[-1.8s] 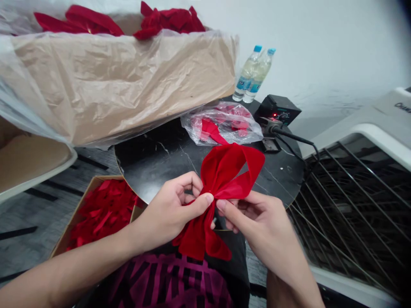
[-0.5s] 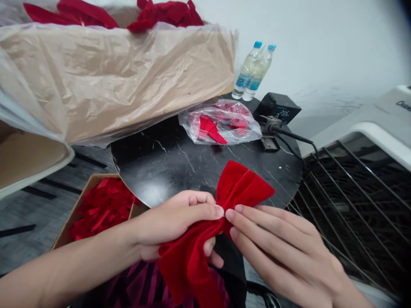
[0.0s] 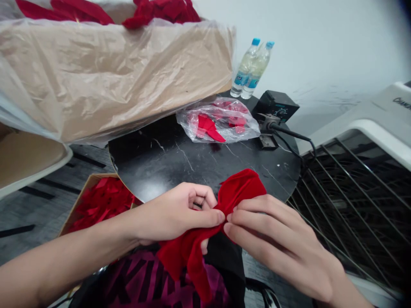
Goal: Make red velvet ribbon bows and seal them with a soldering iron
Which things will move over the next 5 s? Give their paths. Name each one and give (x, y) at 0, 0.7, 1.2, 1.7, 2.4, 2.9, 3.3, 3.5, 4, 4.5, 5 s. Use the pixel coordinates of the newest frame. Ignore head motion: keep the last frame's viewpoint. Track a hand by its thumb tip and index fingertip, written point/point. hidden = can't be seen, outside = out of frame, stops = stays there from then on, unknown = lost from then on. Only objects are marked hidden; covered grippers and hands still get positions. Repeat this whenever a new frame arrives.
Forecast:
red velvet ribbon bow: (223, 216) (225, 215) (217, 217) (222, 209) (213, 193) (214, 188) (214, 187) (215, 187) (211, 185) (210, 183) (205, 184)
left hand: (233, 225)/(214, 217) (233, 219)/(220, 216) (219, 231)/(228, 226) (228, 219)/(230, 219) (213, 195)/(227, 196) (214, 197)/(214, 168) (212, 196)/(213, 185) (211, 198)/(212, 182) (207, 194)/(207, 181) (212, 192)/(207, 180) (205, 189)/(200, 176)
right hand: (253, 242)/(226, 233) (245, 238)/(230, 232) (233, 224)/(224, 217) (236, 219)/(232, 213) (216, 195)/(220, 199) (219, 190)/(219, 196) (221, 185)/(220, 198) (223, 186)/(223, 198) (220, 185)/(219, 195) (222, 186)/(221, 193) (209, 196)/(207, 202)

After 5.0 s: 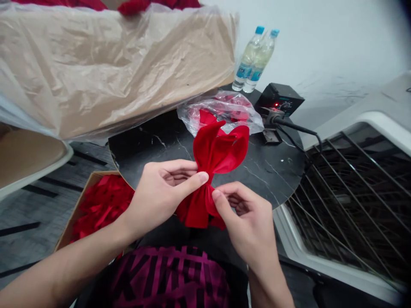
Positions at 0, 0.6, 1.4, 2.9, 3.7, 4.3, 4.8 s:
red velvet ribbon bow: (209, 180) (206, 175) (203, 181) (207, 166) (203, 166) (203, 162) (209, 172)
left hand: (210, 185)/(204, 171) (204, 183)/(201, 167) (200, 188)/(198, 173) (199, 171)/(204, 154) (202, 166)/(184, 142) (202, 162)/(201, 156) (207, 180)/(209, 170)
right hand: (213, 193)/(212, 199) (213, 198)/(210, 191) (214, 182)/(213, 184) (221, 167)/(217, 184) (212, 196)/(208, 197) (266, 200)/(261, 194) (213, 174)/(214, 178)

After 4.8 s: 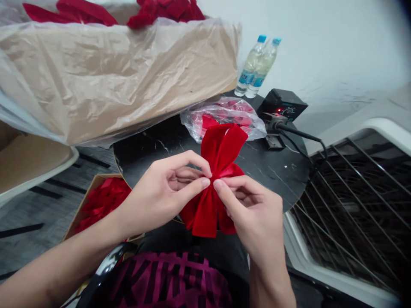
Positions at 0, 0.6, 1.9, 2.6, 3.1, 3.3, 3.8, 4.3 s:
red velvet ribbon bow: (212, 181) (221, 175) (229, 155) (228, 157) (227, 161) stops
black soldering iron: (281, 127) (281, 127) (285, 127) (319, 130) (299, 139) (274, 142) (256, 142) (256, 141)
left hand: (210, 188)/(212, 179) (220, 179)/(221, 172) (229, 154)/(225, 153) (228, 158)/(223, 157) (228, 161)/(224, 161) stops
right hand: (216, 183)/(217, 186) (225, 175)/(224, 183) (285, 129)/(297, 127) (328, 135)/(338, 132) (308, 135)/(304, 133) (279, 137)/(277, 136) (259, 141)/(257, 143) (256, 142)/(254, 143)

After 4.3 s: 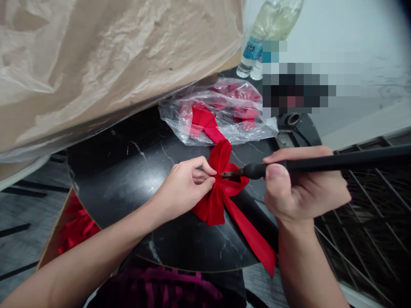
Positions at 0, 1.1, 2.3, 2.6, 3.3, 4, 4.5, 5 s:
black soldering iron: (275, 169) (277, 170) (276, 173) (286, 177) (275, 183) hidden hidden (405, 153)
left hand: (219, 181)/(214, 178) (218, 181)/(217, 176) (218, 182)/(216, 172) (218, 180)/(215, 171) (217, 181)/(211, 168) (218, 182)/(211, 168) (218, 182)/(211, 169) (217, 178)/(206, 168)
right hand: (271, 162)/(268, 164) (273, 163)/(269, 165) (262, 163)/(259, 165) (278, 165)/(274, 168) (263, 171)/(263, 171) (255, 172)/(256, 172) (260, 174)/(261, 172) (389, 154)/(400, 145)

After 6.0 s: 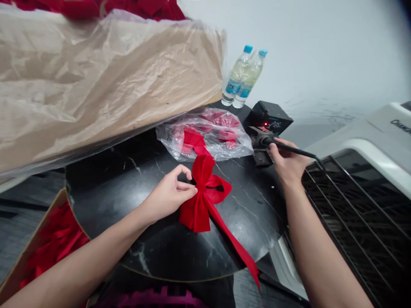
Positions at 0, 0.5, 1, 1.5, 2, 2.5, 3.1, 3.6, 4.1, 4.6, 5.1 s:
red velvet ribbon bow: (201, 189) (200, 189) (204, 193) (208, 200) (211, 203) (212, 207) stops
left hand: (201, 187)/(189, 180) (201, 187)/(189, 180) (203, 191)/(193, 183) (207, 202)/(205, 193) (207, 206)/(207, 198) (208, 211)/(208, 201) (208, 211)/(207, 202) (207, 210)/(206, 200) (207, 206)/(205, 201) (207, 207)/(204, 198) (206, 212)/(202, 201)
right hand: (272, 145)/(275, 139) (265, 144)/(269, 137) (259, 164)/(259, 173) (242, 194)/(249, 188) (218, 206)/(212, 208) (215, 209)/(214, 208) (215, 209)/(215, 211) (216, 208)/(215, 211) (215, 208)/(215, 216) (217, 211)/(217, 216) (216, 210)/(212, 213)

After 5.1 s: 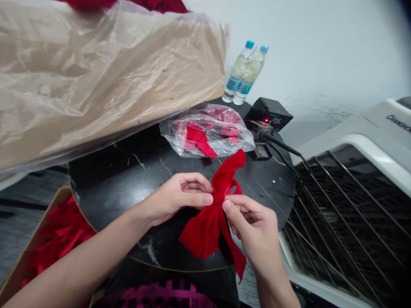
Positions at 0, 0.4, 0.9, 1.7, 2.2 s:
left hand: (215, 203)/(210, 193) (216, 208)/(206, 195) (216, 211)/(205, 195) stops

